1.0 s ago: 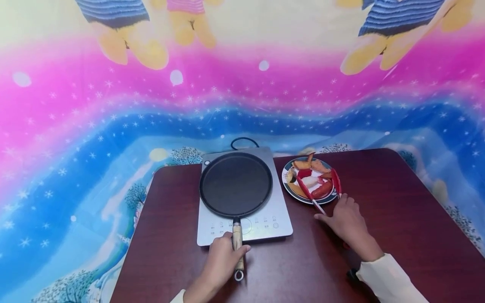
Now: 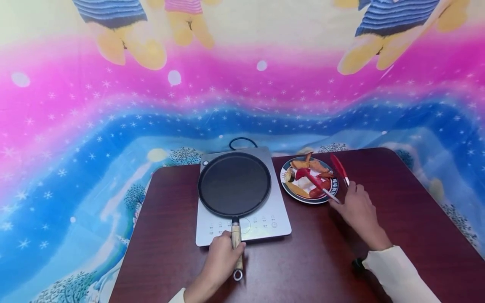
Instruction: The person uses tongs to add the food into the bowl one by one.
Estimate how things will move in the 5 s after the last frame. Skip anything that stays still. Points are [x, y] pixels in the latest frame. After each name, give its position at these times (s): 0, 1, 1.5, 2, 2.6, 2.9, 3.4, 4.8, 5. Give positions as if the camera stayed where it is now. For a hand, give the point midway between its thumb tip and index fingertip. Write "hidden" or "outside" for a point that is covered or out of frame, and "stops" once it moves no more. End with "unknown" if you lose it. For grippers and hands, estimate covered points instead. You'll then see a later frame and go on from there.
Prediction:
red-tipped metal tongs: [339, 189] [340, 177] [339, 178] [339, 178] [339, 171] [336, 170] [321, 165] [287, 163] [283, 163]
small fried chicken drumstick: [317, 166] [317, 166] [317, 166] [317, 165] [314, 156] [308, 155] [294, 151] [261, 154] [258, 154]
right hand: [344, 195] [347, 180] [345, 179] [345, 177] [343, 172] [337, 170] [322, 166] [290, 167] [285, 166]

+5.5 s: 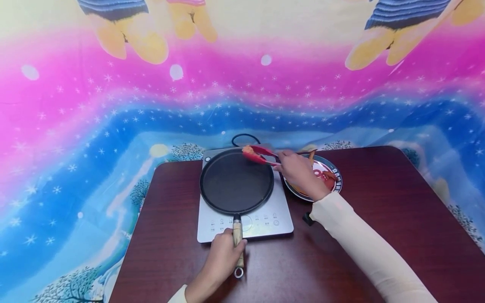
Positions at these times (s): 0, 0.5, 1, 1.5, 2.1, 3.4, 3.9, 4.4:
red-tipped metal tongs: [276, 160] [268, 158] [261, 159] [257, 159] [255, 159] [256, 160] [257, 158] [268, 152]
small fried chicken drumstick: [249, 151] [243, 151] [235, 153] stops
right hand: [278, 161] [271, 161] [263, 162] [259, 161] [257, 161] [257, 162] [257, 157] [270, 153]

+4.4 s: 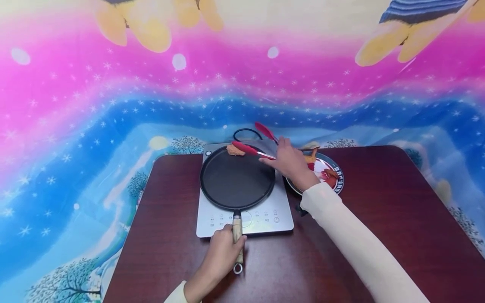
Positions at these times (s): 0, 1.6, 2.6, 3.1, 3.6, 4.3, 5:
red-tipped metal tongs: [271, 149] [338, 189] [328, 191] [330, 185] [331, 184] [331, 184] [329, 178]
flat yellow food slice: [300, 185] [300, 185] [300, 185] [300, 185] [299, 183] [298, 181] [294, 171]
right hand: [273, 149] [336, 195] [328, 206] [331, 191] [331, 189] [333, 188] [327, 182]

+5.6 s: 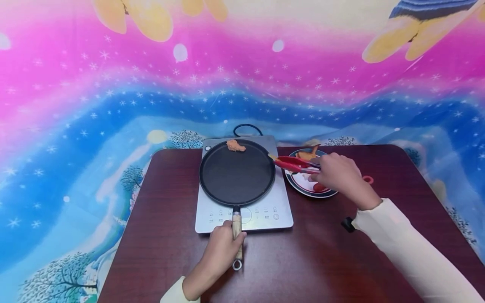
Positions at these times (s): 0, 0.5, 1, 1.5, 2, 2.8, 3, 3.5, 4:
red-tipped metal tongs: [314, 168] [287, 162] [262, 159] [248, 155] [241, 157] [243, 159] [245, 159] [249, 159] [270, 165]
flat yellow food slice: [278, 159] [256, 157] [237, 156] [227, 154] [221, 156] stops
right hand: [315, 178] [292, 166] [270, 162] [256, 157] [248, 157] [246, 159] [246, 160] [249, 162] [269, 167]

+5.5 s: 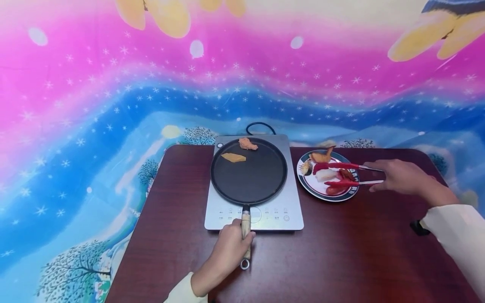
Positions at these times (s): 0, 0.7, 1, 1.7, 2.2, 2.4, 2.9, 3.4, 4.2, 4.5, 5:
red-tipped metal tongs: [361, 174] [359, 170] [358, 172] [357, 174] [352, 177] [350, 177] [351, 173] [346, 173] stops
white food piece: [327, 175] [327, 175] [327, 175] [324, 175] [319, 178] [318, 178] [317, 173] [313, 172] [313, 177] [313, 176] [310, 171]
right hand: [368, 178] [363, 173] [363, 174] [361, 176] [354, 179] [352, 179] [351, 177] stops

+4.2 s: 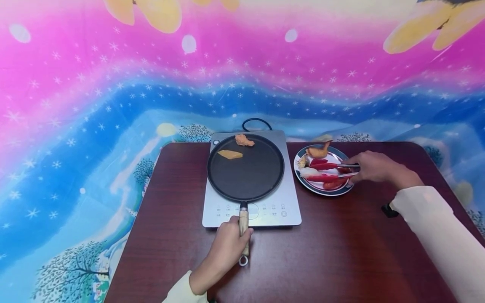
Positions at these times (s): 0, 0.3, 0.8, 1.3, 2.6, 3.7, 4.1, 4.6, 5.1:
red-tipped metal tongs: [343, 171] [343, 171] [341, 168] [338, 160] [311, 149] [294, 149] [289, 150] [286, 151] [284, 151]
white food piece: [309, 173] [310, 172] [306, 167] [302, 157] [277, 146] [262, 147] [258, 150] stops
right hand: [347, 174] [346, 174] [344, 171] [339, 164] [314, 152] [297, 151] [291, 152] stops

